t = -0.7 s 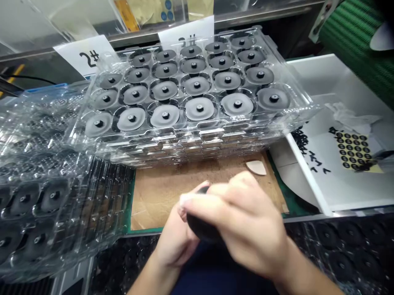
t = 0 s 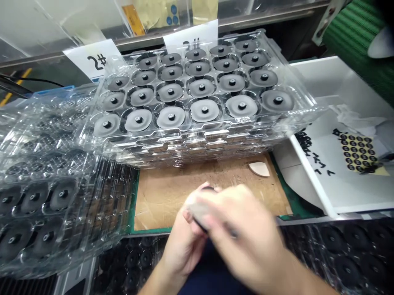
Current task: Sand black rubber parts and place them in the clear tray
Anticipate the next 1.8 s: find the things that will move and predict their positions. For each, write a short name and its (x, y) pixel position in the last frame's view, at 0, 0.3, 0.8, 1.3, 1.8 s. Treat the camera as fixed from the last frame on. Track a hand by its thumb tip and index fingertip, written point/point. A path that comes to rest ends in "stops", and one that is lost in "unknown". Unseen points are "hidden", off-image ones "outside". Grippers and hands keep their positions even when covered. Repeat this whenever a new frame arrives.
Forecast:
black rounded rubber disc: (206, 213) (197, 221) (205, 218) (214, 220) (218, 250)
white triangular sanding pad: (199, 213) (195, 207) (238, 189) (241, 193) (241, 193)
left hand: (196, 217)/(202, 186) (202, 223)/(204, 194) (187, 226)/(202, 190) (220, 236)/(179, 196) (230, 281)/(194, 187)
right hand: (225, 210)/(210, 197) (209, 222)/(191, 211) (241, 188)/(237, 180) (242, 208)/(237, 197) (229, 261)/(225, 248)

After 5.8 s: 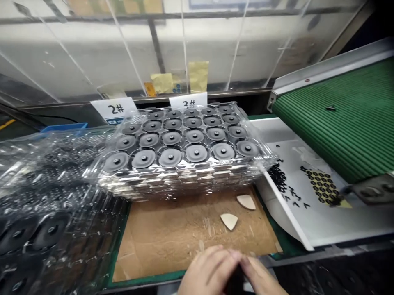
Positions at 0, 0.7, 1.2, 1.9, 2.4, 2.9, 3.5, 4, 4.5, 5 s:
black rounded rubber disc: (236, 280) (200, 243) (207, 255) (210, 281) (206, 290) (193, 285) (177, 242) (187, 245) (191, 258) (194, 256)
white triangular sanding pad: (229, 221) (229, 224) (208, 258) (210, 245) (201, 251) (174, 257) (217, 246) (180, 259) (184, 231) (200, 271)
left hand: (230, 294)/(233, 253) (190, 242)/(194, 224) (201, 255)/(198, 226) (208, 281)/(210, 246) outside/(205, 244) (185, 278)/(194, 245) (165, 250)/(170, 225) (188, 256)/(189, 235) (193, 266)/(194, 235) (200, 262)/(195, 230)

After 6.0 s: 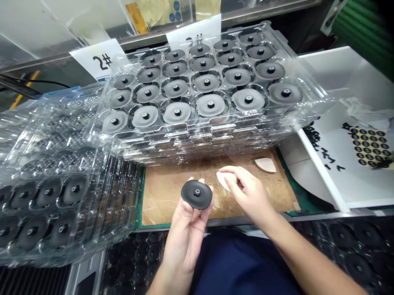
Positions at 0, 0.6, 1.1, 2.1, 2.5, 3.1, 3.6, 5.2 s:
black rounded rubber disc: (197, 194) (200, 198) (198, 204) (210, 224) (215, 247) (203, 206) (209, 207) (229, 238)
white triangular sanding pad: (224, 180) (196, 206) (236, 205) (218, 207) (190, 249) (235, 206) (249, 191) (235, 227)
left hand: (188, 196)/(188, 178) (198, 207)/(199, 183) (191, 212)/(192, 183) (201, 239)/(208, 199) (214, 240)/(226, 207) (186, 211)/(197, 186) (201, 212)/(203, 189) (221, 236)/(228, 204)
right hand: (227, 182)/(221, 177) (214, 205)/(199, 200) (232, 203)/(227, 204) (234, 220)/(216, 218) (214, 243)/(193, 251) (233, 211)/(229, 199) (244, 194)/(236, 182) (261, 221)/(238, 214)

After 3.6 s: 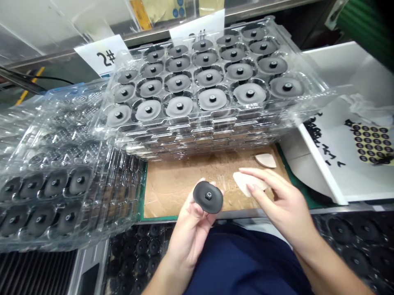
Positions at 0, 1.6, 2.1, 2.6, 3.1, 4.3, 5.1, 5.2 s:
black rounded rubber disc: (208, 197) (227, 224) (227, 224) (222, 231) (200, 200) (210, 226) (215, 206) (204, 199)
white triangular sanding pad: (247, 183) (232, 211) (235, 205) (198, 220) (225, 181) (182, 216) (234, 193) (210, 210)
left hand: (200, 201)/(203, 182) (220, 222)/(227, 195) (227, 219)/(225, 190) (209, 217)/(207, 188) (192, 214)/(194, 184) (206, 223)/(213, 197) (210, 215)/(208, 186) (210, 206)/(200, 183)
right hand: (242, 186)/(235, 175) (257, 206)/(236, 200) (238, 210)/(216, 219) (228, 205)/(207, 211) (225, 182)/(217, 168) (211, 214)/(186, 221) (240, 195)/(228, 181) (206, 208)/(191, 200)

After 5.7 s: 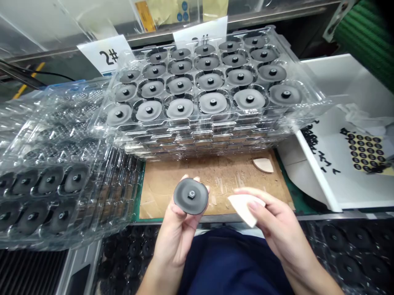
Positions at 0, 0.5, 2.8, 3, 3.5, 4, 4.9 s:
black rounded rubber disc: (191, 196) (209, 204) (213, 224) (198, 199) (202, 209) (207, 209) (215, 218)
white triangular sanding pad: (245, 208) (208, 204) (187, 210) (221, 188) (196, 200) (225, 215) (254, 194)
left hand: (177, 205)/(186, 182) (214, 209)/(207, 183) (200, 212)/(211, 198) (186, 201)/(193, 181) (197, 201)/(199, 182) (199, 210)/(203, 186) (201, 222)/(217, 195)
right hand: (244, 201)/(233, 194) (211, 208)/(194, 201) (213, 201)/(195, 206) (222, 189)/(214, 187) (212, 198)/(198, 190) (225, 210)/(212, 208) (250, 196)/(240, 187)

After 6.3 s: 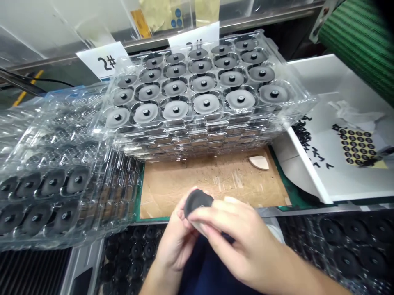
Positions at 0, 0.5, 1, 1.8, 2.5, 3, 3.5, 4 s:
black rounded rubber disc: (199, 207) (206, 215) (203, 218) (199, 223) (167, 256) (173, 268) (198, 258) (49, 159)
white triangular sanding pad: (199, 227) (225, 210) (180, 224) (222, 184) stops
left hand: (203, 214)/(200, 189) (203, 225)/(204, 192) unknown
right hand: (203, 222)/(187, 220) (227, 211)/(213, 209) (206, 214)/(190, 222) (233, 185)/(226, 177) (180, 259)/(170, 250) (178, 280)/(186, 267) unknown

